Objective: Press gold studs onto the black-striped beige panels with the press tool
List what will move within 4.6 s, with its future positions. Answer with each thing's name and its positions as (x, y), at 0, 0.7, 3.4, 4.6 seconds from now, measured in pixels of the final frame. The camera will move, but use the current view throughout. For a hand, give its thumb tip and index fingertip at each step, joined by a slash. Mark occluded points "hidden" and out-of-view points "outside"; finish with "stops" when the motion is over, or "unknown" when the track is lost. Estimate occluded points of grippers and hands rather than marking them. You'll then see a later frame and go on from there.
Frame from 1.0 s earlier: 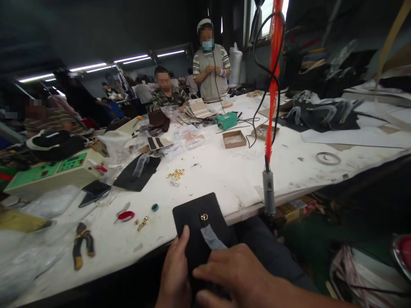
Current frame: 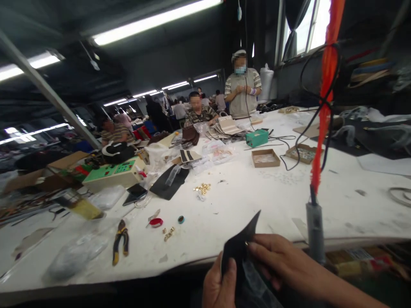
black and beige striped panel with wrapped handle: (243, 265) (230, 261) hidden hidden
black and beige striped panel with wrapped handle: (169, 181) (169, 181) (159, 185) outside
left hand: (229, 255)/(238, 251) (221, 251)/(221, 242) (199, 219)/(210, 222) outside
right hand: (245, 245)/(255, 267) (241, 237)/(237, 260) (163, 154)/(162, 160) (171, 240)/(169, 239)

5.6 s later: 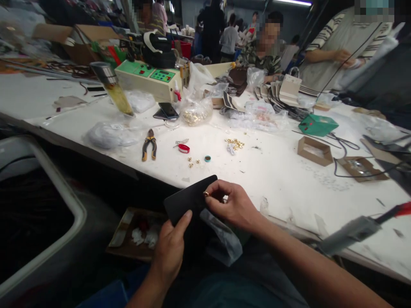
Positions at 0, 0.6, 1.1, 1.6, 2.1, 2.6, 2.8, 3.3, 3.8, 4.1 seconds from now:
black and beige striped panel with wrapped handle: (196, 218) (234, 226) (248, 225) (253, 223) (250, 219) (284, 251) (277, 246) (276, 250) (267, 238) (261, 233)
gold stud: (206, 194) (251, 207) (262, 215) (263, 217) (262, 215) hidden hidden hidden hidden hidden
left hand: (192, 210)/(193, 203) (234, 215)/(226, 207) (255, 219)/(241, 214) (261, 230)/(253, 226) (267, 246)/(252, 228) (284, 261)/(264, 221) (268, 215)/(257, 203) (284, 205)/(270, 187) (276, 200)/(264, 189) (269, 198)/(261, 188)
right hand: (209, 197)/(207, 196) (251, 212)/(250, 212) (264, 217)/(260, 218) (264, 219)/(261, 222) (267, 230)/(262, 218) (285, 234)/(275, 232) (294, 224)/(281, 228) (290, 209)/(276, 205) (278, 205)/(268, 202) (275, 204)/(268, 200)

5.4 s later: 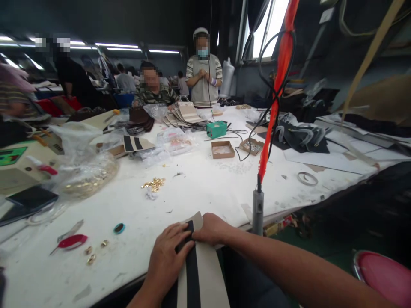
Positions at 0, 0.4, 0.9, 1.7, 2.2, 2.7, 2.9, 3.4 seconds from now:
black and beige striped panel with wrapped handle: (202, 274) (198, 254) (197, 248) (196, 304) (197, 307) outside outside (197, 307)
small silver washer: hidden hidden hidden hidden (194, 231) (189, 238) (189, 239) (191, 234)

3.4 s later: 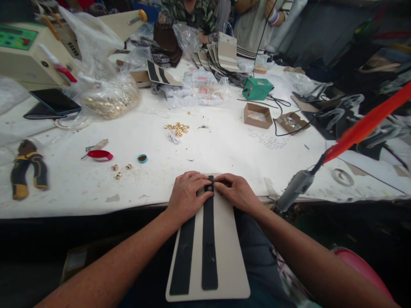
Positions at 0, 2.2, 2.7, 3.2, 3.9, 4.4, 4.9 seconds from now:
black and beige striped panel with wrapped handle: (208, 238) (208, 240) (206, 239) (207, 240) (209, 234) (195, 240) (125, 275)
small silver washer: (213, 184) (210, 188) hidden hidden (209, 189) (206, 208) hidden
left hand: (211, 192)/(212, 184) (212, 190)/(212, 186) (208, 189)/(211, 187) (209, 189)/(209, 188) (212, 193)/(213, 186) (200, 197)/(201, 187) (82, 284)/(116, 248)

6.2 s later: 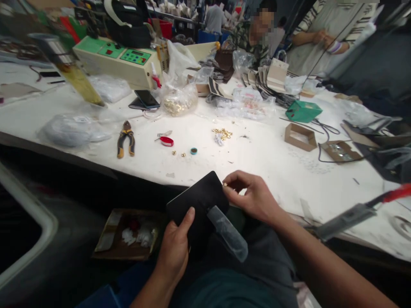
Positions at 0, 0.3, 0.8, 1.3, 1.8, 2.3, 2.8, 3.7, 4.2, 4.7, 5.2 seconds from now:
black and beige striped panel with wrapped handle: (199, 214) (229, 212) (261, 216) (268, 216) (263, 213) (286, 219) (292, 237) (279, 238) (269, 229) (259, 228) (256, 229)
gold stud: (225, 184) (246, 210) (282, 215) (285, 215) (279, 213) (286, 208) hidden hidden hidden hidden hidden
small silver washer: hidden hidden hidden hidden hidden hidden (292, 264) (283, 266) (271, 251) (258, 244) (254, 243)
left hand: (195, 207)/(195, 200) (230, 211)/(222, 203) (270, 218)/(254, 208) (280, 221)/(262, 212) (274, 226)/(264, 226) (312, 254)/(278, 213) (282, 207)/(266, 195) (283, 190)/(269, 179) (274, 188)/(261, 181) (264, 189)/(259, 183) (256, 187)/(254, 174)
right hand: (224, 188)/(223, 186) (246, 213)/(243, 210) (284, 219)/(277, 213) (286, 219)/(283, 217) (279, 214)/(279, 215) (279, 266)/(295, 210) (306, 214)/(289, 210) (286, 201)/(275, 194) (276, 197)/(267, 192) (267, 188)/(265, 190) (263, 188)/(266, 191)

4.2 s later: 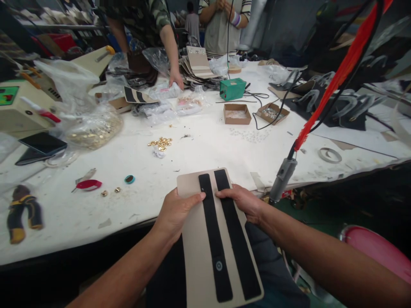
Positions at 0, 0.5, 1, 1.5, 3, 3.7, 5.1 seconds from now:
black and beige striped panel with wrapped handle: (215, 238) (215, 236) (217, 235) (218, 210) (215, 231) (216, 239) (215, 235)
grey electric driver on orange strap: (283, 180) (283, 180) (283, 180) (283, 180) (283, 180) (283, 180) (274, 166)
small silver washer: (219, 265) (216, 255) (217, 252) hidden (218, 254) stops
left hand: (207, 193)/(201, 187) (209, 192)/(206, 186) (204, 192)/(200, 178) (205, 192)/(207, 186) (209, 195)/(209, 187) stops
right hand: (216, 198)/(210, 195) (213, 188)/(215, 188) (212, 188)/(219, 187) (215, 172)/(219, 172) (221, 149)/(221, 152) (210, 189)/(209, 192) (256, 170)/(258, 166)

